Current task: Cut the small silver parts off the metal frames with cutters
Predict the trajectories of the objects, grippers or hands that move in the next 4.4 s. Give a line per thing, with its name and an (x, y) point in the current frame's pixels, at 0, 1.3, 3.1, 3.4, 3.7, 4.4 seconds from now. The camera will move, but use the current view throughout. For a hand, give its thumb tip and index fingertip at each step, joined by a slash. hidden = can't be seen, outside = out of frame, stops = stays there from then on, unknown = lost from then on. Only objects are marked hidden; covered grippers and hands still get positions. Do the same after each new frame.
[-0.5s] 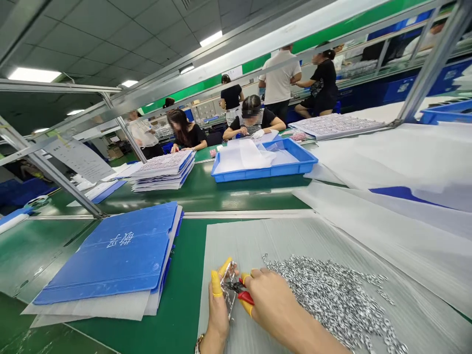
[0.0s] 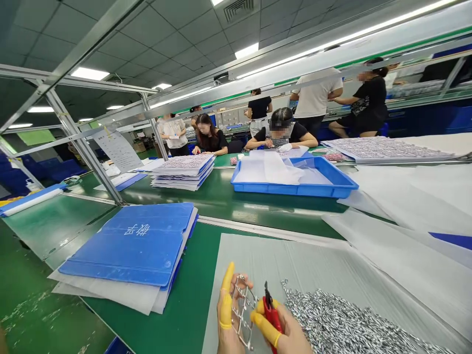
red-handled cutters: (271, 311) (251, 326) (269, 296) (276, 295) outside (249, 314)
silver metal frame: (243, 311) (236, 307) (239, 305) (262, 318) (243, 297) (235, 308)
left hand: (222, 286)/(237, 273) (212, 277)/(237, 272) (232, 306)/(233, 274) outside/(252, 287) (220, 271)/(238, 270) (212, 277)/(240, 274)
right hand: (254, 310)/(256, 314) (255, 331)/(257, 322) (256, 296)/(261, 304) (258, 294)/(266, 297) (253, 349)/(238, 341) (249, 319)/(253, 313)

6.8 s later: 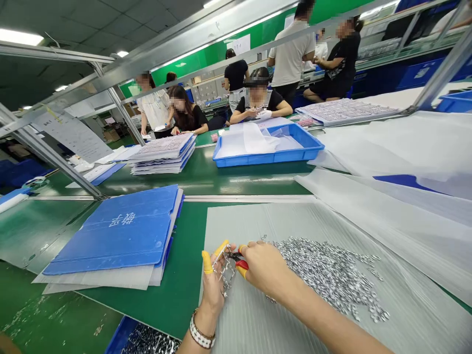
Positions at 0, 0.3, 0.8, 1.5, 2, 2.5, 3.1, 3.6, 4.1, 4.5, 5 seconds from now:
red-handled cutters: (238, 260) (243, 258) (242, 270) (240, 267) (240, 267) (239, 268) (233, 276) (233, 275) (242, 277) (232, 282) (226, 282)
silver metal frame: (226, 268) (226, 266) (221, 265) (221, 265) (219, 265) (218, 265) (218, 262) (216, 264) (183, 317) outside outside
left hand: (206, 250)/(230, 244) (201, 248)/(225, 241) (194, 244)/(219, 239) (199, 247)/(223, 240) (198, 248)/(223, 241) (198, 248)/(223, 241) (195, 246)/(219, 238) (191, 250)/(214, 239) unknown
right hand: (243, 262)/(245, 259) (248, 258)/(247, 257) (247, 272)/(249, 268) (243, 270)/(246, 266) (242, 271)/(246, 268) (245, 271)/(246, 270) (234, 281)/(239, 273) (239, 278)/(240, 274) (249, 280)/(244, 281) (239, 282)/(231, 280) (233, 285)/(224, 282)

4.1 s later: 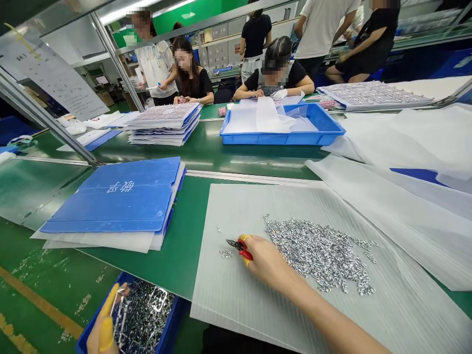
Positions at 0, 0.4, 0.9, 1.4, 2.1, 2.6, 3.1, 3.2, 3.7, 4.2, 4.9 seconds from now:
red-handled cutters: (241, 248) (231, 251) (227, 252) (220, 249) (223, 264) (239, 265) (248, 247) (251, 243) (250, 238) (247, 236) (256, 242)
silver metal frame: (179, 275) (156, 301) (156, 301) (156, 301) (156, 301) (156, 301) (156, 301) (156, 301) hidden hidden hidden
small silver part: hidden hidden (213, 253) (200, 248) (211, 240) (230, 243) (232, 237) (234, 237) (234, 236) (235, 237) (239, 238)
right hand: (249, 251)/(243, 252) (237, 252)/(229, 250) (234, 254)/(226, 252) (228, 251)/(223, 250) (229, 250)/(215, 251) (241, 252)/(226, 252) (242, 243)/(236, 236) (240, 240)/(238, 229) (238, 238)/(237, 226) (236, 236)/(236, 225) (260, 246)/(253, 239)

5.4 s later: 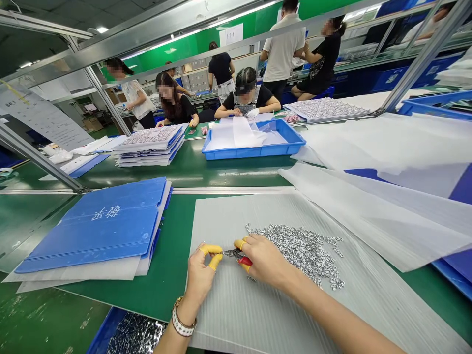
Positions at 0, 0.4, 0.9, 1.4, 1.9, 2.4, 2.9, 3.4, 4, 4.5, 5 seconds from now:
red-handled cutters: (240, 256) (243, 251) (246, 253) (247, 255) (259, 246) (236, 260) (211, 273) (213, 267) (222, 260) (219, 263) (221, 247)
small silver part: (223, 253) (227, 254) (231, 251) (231, 252) (242, 253) hidden hidden hidden hidden hidden hidden
small silver part: (204, 244) (204, 244) (204, 244) (204, 244) (204, 244) (205, 246) (195, 242) (193, 238) (201, 248) (200, 247) (213, 248)
left hand: (220, 253)/(221, 251) (225, 255)/(222, 250) (230, 253)/(227, 248) (232, 253)/(229, 248) (240, 253)/(242, 248) (200, 244)/(208, 241) (193, 243)/(194, 242) (193, 240)/(189, 237) (203, 248)/(201, 246) (202, 247)/(200, 244) (218, 252)/(216, 247)
right hand: (245, 258)/(239, 252) (247, 255)/(242, 249) (249, 257)/(245, 251) (250, 258)/(245, 254) (256, 251)/(250, 243) (238, 263)/(234, 260) (218, 274)/(211, 269) (222, 271)/(212, 265) (227, 263)/(219, 255) (226, 265)/(217, 261) (225, 252)/(216, 244)

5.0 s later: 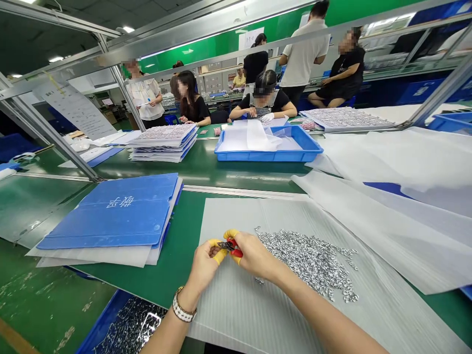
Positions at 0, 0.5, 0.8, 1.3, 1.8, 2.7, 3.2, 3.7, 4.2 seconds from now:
red-handled cutters: (232, 246) (243, 241) (242, 240) (248, 250) (247, 252) (253, 251) (257, 251) (257, 251) (337, 262)
small silver part: (223, 246) (234, 244) (233, 244) (232, 243) (235, 247) (238, 250) (242, 251) (243, 251) hidden
left hand: (229, 250)/(227, 246) (234, 245)/(230, 242) (232, 246)/(229, 243) (230, 245)/(228, 240) (232, 248)/(230, 244) (234, 250)/(234, 245) (239, 247)/(237, 244) (242, 247)/(240, 245) (243, 248)/(246, 240)
right hand: (236, 251)/(226, 243) (236, 245)/(233, 232) (236, 246)/(235, 233) (254, 256)/(250, 253) (253, 256)/(246, 248) (258, 255)/(252, 249) (264, 255)/(259, 251) (263, 255)/(258, 250) (334, 263)/(330, 249)

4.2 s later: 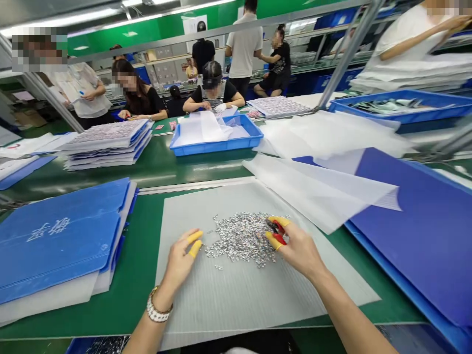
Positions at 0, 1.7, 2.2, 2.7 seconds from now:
red-handled cutters: (276, 230) (326, 240) stops
right hand: (271, 233)/(268, 222) (349, 281)/(347, 265) (356, 283)/(349, 266) (353, 279)/(344, 262)

